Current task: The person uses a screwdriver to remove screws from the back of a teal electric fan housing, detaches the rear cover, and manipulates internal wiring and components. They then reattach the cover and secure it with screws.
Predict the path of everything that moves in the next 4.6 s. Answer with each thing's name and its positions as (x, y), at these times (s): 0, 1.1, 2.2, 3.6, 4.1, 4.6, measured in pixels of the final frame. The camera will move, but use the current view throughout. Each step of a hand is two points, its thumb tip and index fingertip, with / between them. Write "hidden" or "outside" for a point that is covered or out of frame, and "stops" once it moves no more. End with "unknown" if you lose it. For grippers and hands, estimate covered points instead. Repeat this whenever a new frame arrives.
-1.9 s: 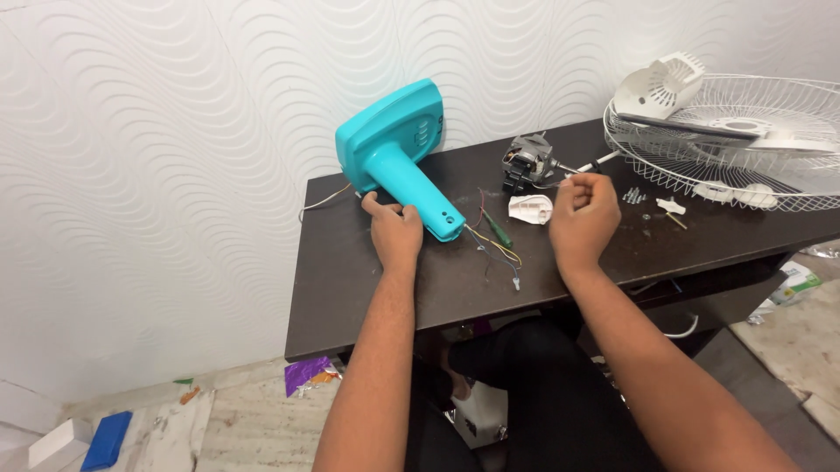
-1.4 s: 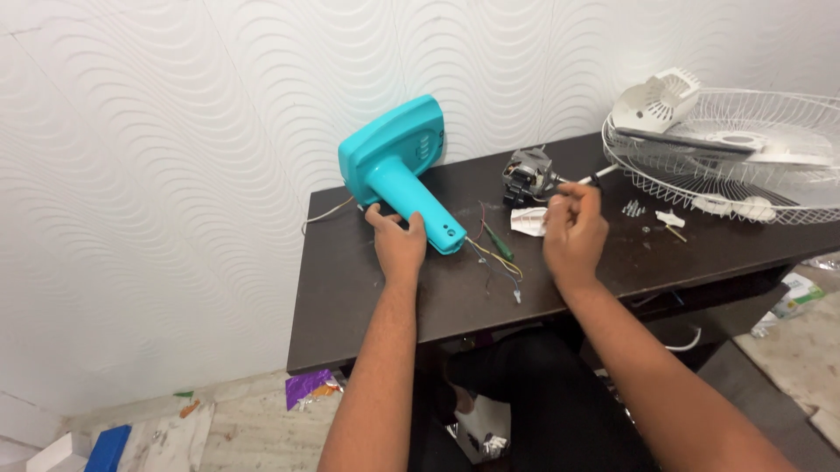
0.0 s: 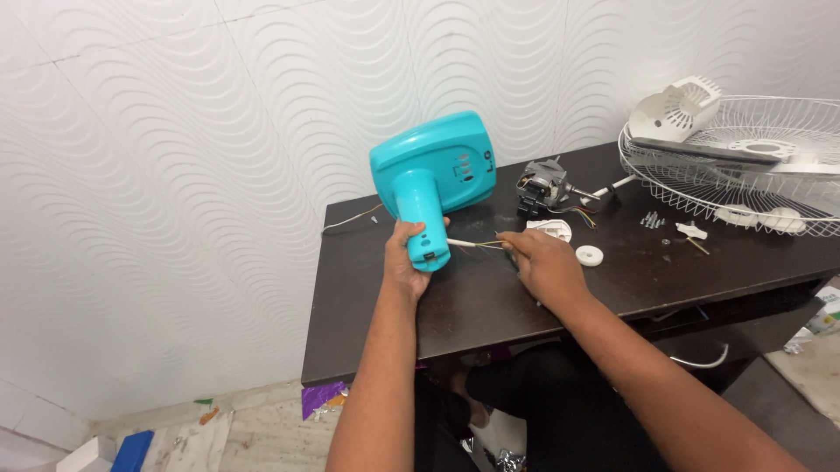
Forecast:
teal fan base housing: (427, 180) (431, 182) (425, 179) (408, 180) stops
sleeved bundle of coloured wires: (483, 244) (480, 249) (486, 256) (494, 288) (487, 267) (489, 267)
left hand: (420, 224)/(421, 202) (452, 229)/(420, 204) (464, 238)/(410, 202) (449, 226)/(399, 202) (453, 229)/(400, 203) (446, 225)/(403, 209)
right hand: (505, 248)/(501, 235) (484, 257)/(483, 249) (490, 262)/(490, 256) (512, 292)/(517, 304) (494, 272)/(495, 276) (493, 259)/(495, 261)

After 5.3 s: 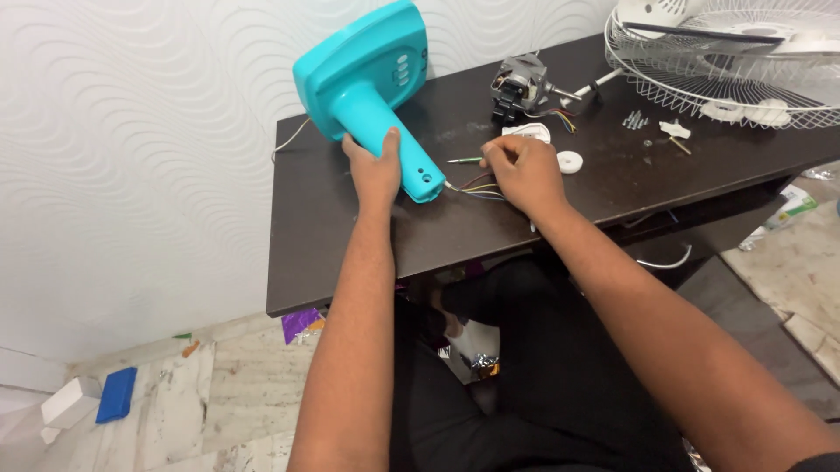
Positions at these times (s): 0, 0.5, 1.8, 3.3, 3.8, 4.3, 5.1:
teal fan base housing: (365, 92) (367, 103) (367, 99) (374, 85) (374, 85) (374, 85) (359, 112)
left hand: (393, 127)/(344, 127) (368, 128)/(336, 137) (361, 121)/(335, 130) unknown
right hand: (488, 147)/(485, 153) (500, 130)/(492, 142) (567, 167)/(574, 95) (647, 97)/outside (605, 176)/outside (498, 171)/outside (399, 203)/(413, 142)

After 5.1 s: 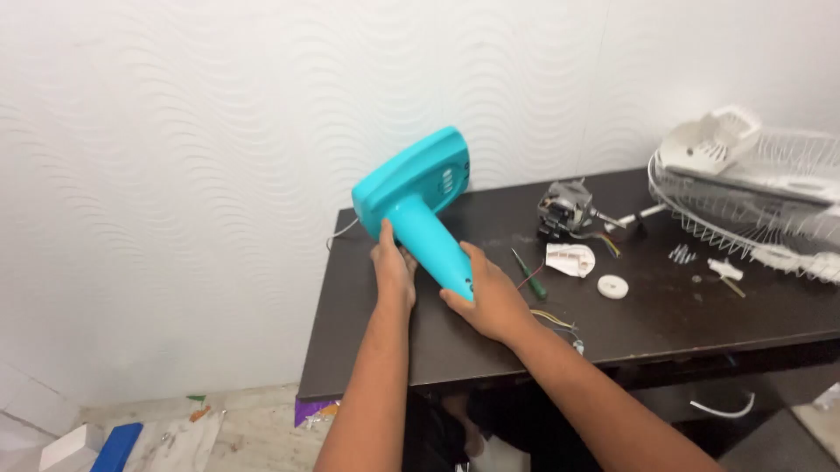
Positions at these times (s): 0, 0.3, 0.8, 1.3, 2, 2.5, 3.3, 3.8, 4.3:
teal fan base housing: (416, 203) (395, 205) (407, 195) (404, 179) (470, 203) (466, 205) (471, 209) (516, 223) (523, 229)
sleeved bundle of coloured wires: (549, 319) (549, 319) (549, 319) (549, 319) (424, 224) (442, 253) (445, 266) hidden hidden
push-button switch assembly: hidden hidden (339, 224) (339, 224) (406, 247) (431, 306) (454, 297) (489, 258) (500, 244)
left hand: (380, 217)/(394, 219) (363, 224)/(380, 204) (353, 243)/(383, 202) (367, 239)/(376, 206) (434, 247)/(421, 240) (453, 327)/(426, 329) (461, 295)/(447, 290) (475, 235)/(473, 269) (523, 170)/(494, 132)
right hand: (442, 290)/(463, 237) (449, 290)/(461, 232) (475, 267)/(482, 225) (478, 257)/(486, 231) (492, 248)/(519, 217) (493, 254)/(517, 220) (508, 247)/(529, 222) (474, 274)/(487, 229) (486, 257)/(507, 224)

